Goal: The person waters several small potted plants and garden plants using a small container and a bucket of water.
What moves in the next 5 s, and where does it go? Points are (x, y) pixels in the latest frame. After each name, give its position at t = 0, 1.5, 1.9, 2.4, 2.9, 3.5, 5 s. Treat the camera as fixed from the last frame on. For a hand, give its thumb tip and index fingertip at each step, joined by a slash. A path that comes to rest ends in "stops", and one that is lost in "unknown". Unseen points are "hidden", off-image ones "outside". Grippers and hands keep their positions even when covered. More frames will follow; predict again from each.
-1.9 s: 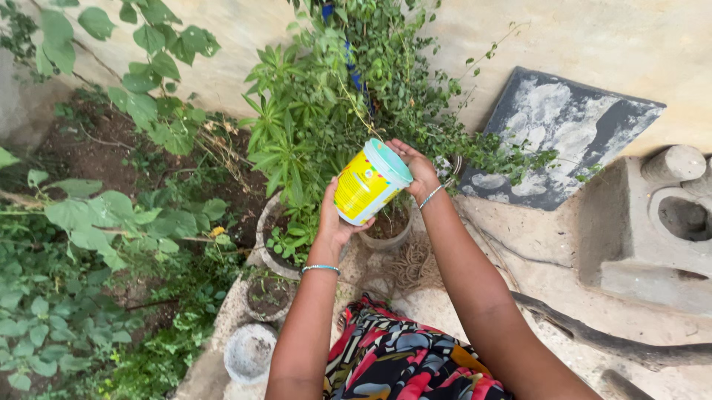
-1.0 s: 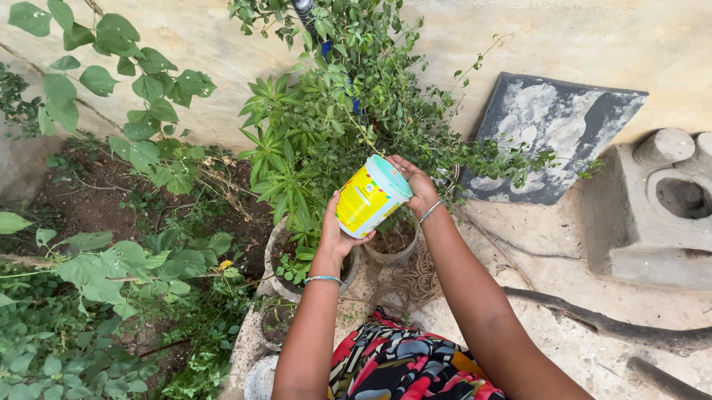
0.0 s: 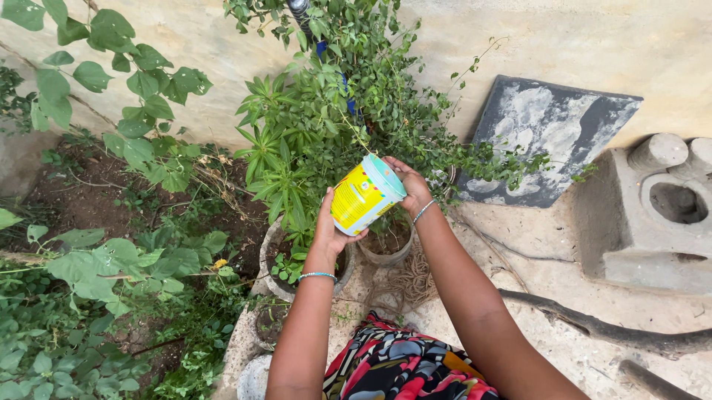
small white tub with yellow label: (366, 196) (363, 192) (364, 191) (361, 193) (361, 194) (355, 196) (385, 160)
left hand: (327, 188)/(354, 195) (323, 186)/(350, 194) (325, 184)/(350, 193) (324, 184)/(343, 191) (321, 188)/(344, 194) (315, 186)/(332, 193) (345, 156)/(365, 159)
right hand: (392, 170)/(386, 158) (390, 169)/(384, 158) (391, 168)/(385, 158) (389, 167)/(384, 158) (386, 174)/(382, 160) (385, 174)/(379, 165) (422, 125)/(410, 119)

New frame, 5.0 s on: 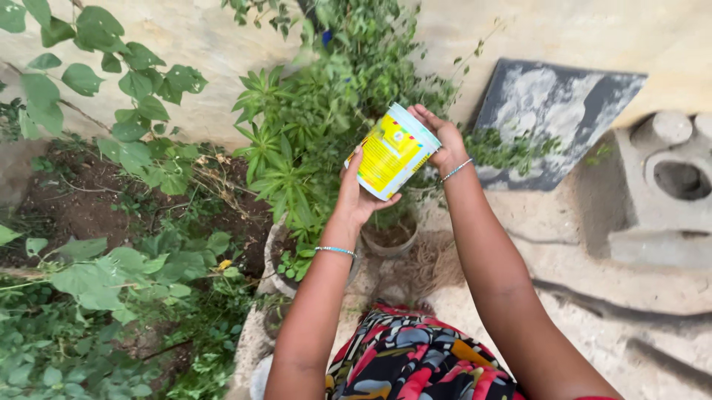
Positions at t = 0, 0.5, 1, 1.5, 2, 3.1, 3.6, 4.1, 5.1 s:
small white tub with yellow label: (394, 151) (401, 85) (399, 70) (403, 67) (418, 62) (458, 46) (458, 45) (465, 44) (257, 361)
left hand: (356, 150)/(374, 152) (375, 87)/(381, 86) (382, 70)/(377, 76) (389, 63)/(375, 78) (407, 54)/(387, 75) (457, 28)/(413, 56) (468, 25)/(411, 44) (482, 44)/(420, 28) outside/(250, 383)
right hand: (429, 113)/(416, 107) (416, 56)/(405, 58) (405, 37)/(395, 43) (412, 38)/(402, 43) (429, 38)/(419, 42) (468, 23)/(446, 25) (463, 34)/(446, 34) (463, 23)/(442, 27) (259, 318)/(249, 318)

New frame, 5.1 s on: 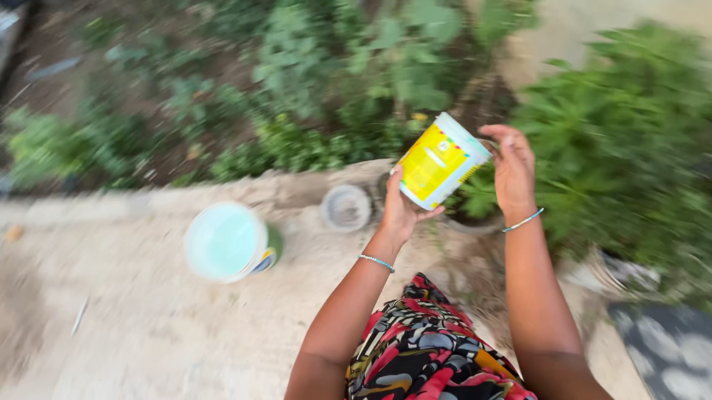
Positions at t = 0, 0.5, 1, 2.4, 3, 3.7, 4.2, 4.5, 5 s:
small white tub with yellow label: (441, 161) (235, 222) (225, 241) (159, 219) (237, 159) (568, 312) (694, 320) outside outside
left hand: (397, 167)/(412, 167) (200, 257)/(228, 241) (167, 292)/(181, 286) (160, 258)/(176, 258) (218, 162)/(262, 152) (528, 263)/(569, 300) (639, 261)/(683, 306) (695, 206)/outside outside
right hand: (508, 137)/(495, 132) (261, 205)/(263, 201) (231, 223)/(232, 223) (174, 218)/(169, 215) (232, 179)/(222, 169) outside outside outside outside

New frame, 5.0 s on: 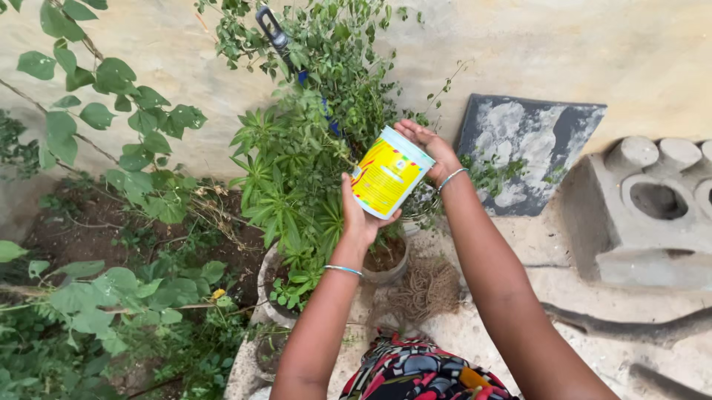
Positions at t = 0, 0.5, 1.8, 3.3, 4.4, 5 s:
small white tub with yellow label: (389, 172) (389, 147) (408, 95) (403, 111) (226, 155) (221, 98)
left hand: (341, 176)/(380, 176) (347, 151)/(381, 150) (371, 94)/(399, 98) (364, 115)/(396, 115) (159, 162)/(202, 158) (148, 98)/(188, 102)
right hand: (417, 127)/(402, 122) (408, 108)/(394, 105) (427, 64)/(415, 60) (419, 76)/(410, 73) (254, 121)/(240, 119) (257, 73)/(244, 74)

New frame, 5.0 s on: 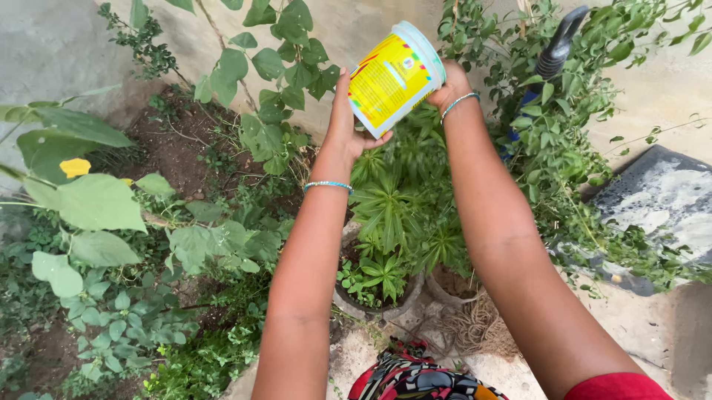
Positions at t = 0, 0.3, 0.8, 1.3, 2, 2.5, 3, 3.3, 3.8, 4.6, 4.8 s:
small white tub with yellow label: (394, 80) (400, 77) (412, 91) (405, 94) (414, 79) (424, 54) (403, 46) (381, 52) (355, 65) (397, 85) (411, 84)
left hand: (341, 70)/(371, 82) (349, 63)/(375, 77) (365, 80)/(392, 93) (360, 80)/(377, 93) (363, 45)/(371, 67) (378, 19)/(389, 43) (358, 20)/(380, 39) (337, 25)/(353, 45) (308, 34)/(309, 58) (346, 54)/(349, 77) (366, 51)/(362, 73)
right hand: (431, 57)/(416, 53) (439, 49)/(427, 46) (448, 57)/(434, 53) (437, 69)/(426, 64) (453, 70)/(442, 63) (466, 45)/(452, 36) (447, 27)/(431, 19) (418, 39)/(406, 33) (389, 58)/(377, 50) (438, 77)/(422, 65) (453, 81)/(438, 65)

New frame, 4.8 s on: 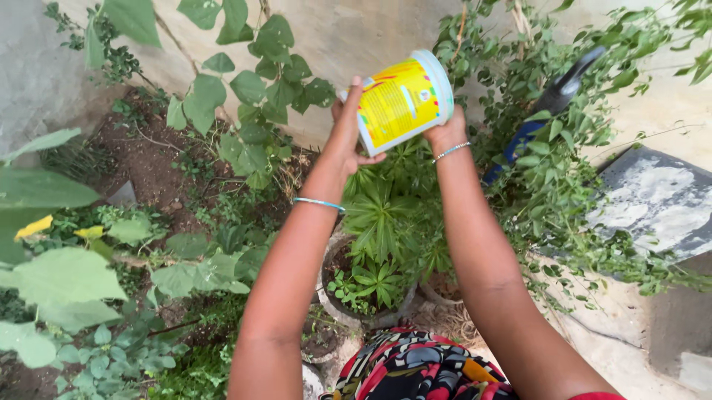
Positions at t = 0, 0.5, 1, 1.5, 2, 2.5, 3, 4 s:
small white tub with yellow label: (402, 102) (401, 82) (394, 74) (405, 79) (368, 96) (331, 187) (248, 352) outside
left hand: (357, 80)/(351, 96) (360, 66)/(356, 85) (363, 51)/(343, 66) (388, 49)/(347, 51) (334, 92)/(313, 94) (294, 194)/(285, 195) outside/(222, 375) outside
right hand: (443, 93)/(426, 77) (452, 49)/(428, 41) (430, 57)/(409, 49) (443, 65)/(420, 54) (421, 84)/(413, 70) (430, 123)/(424, 116) (274, 306)/(266, 301) outside

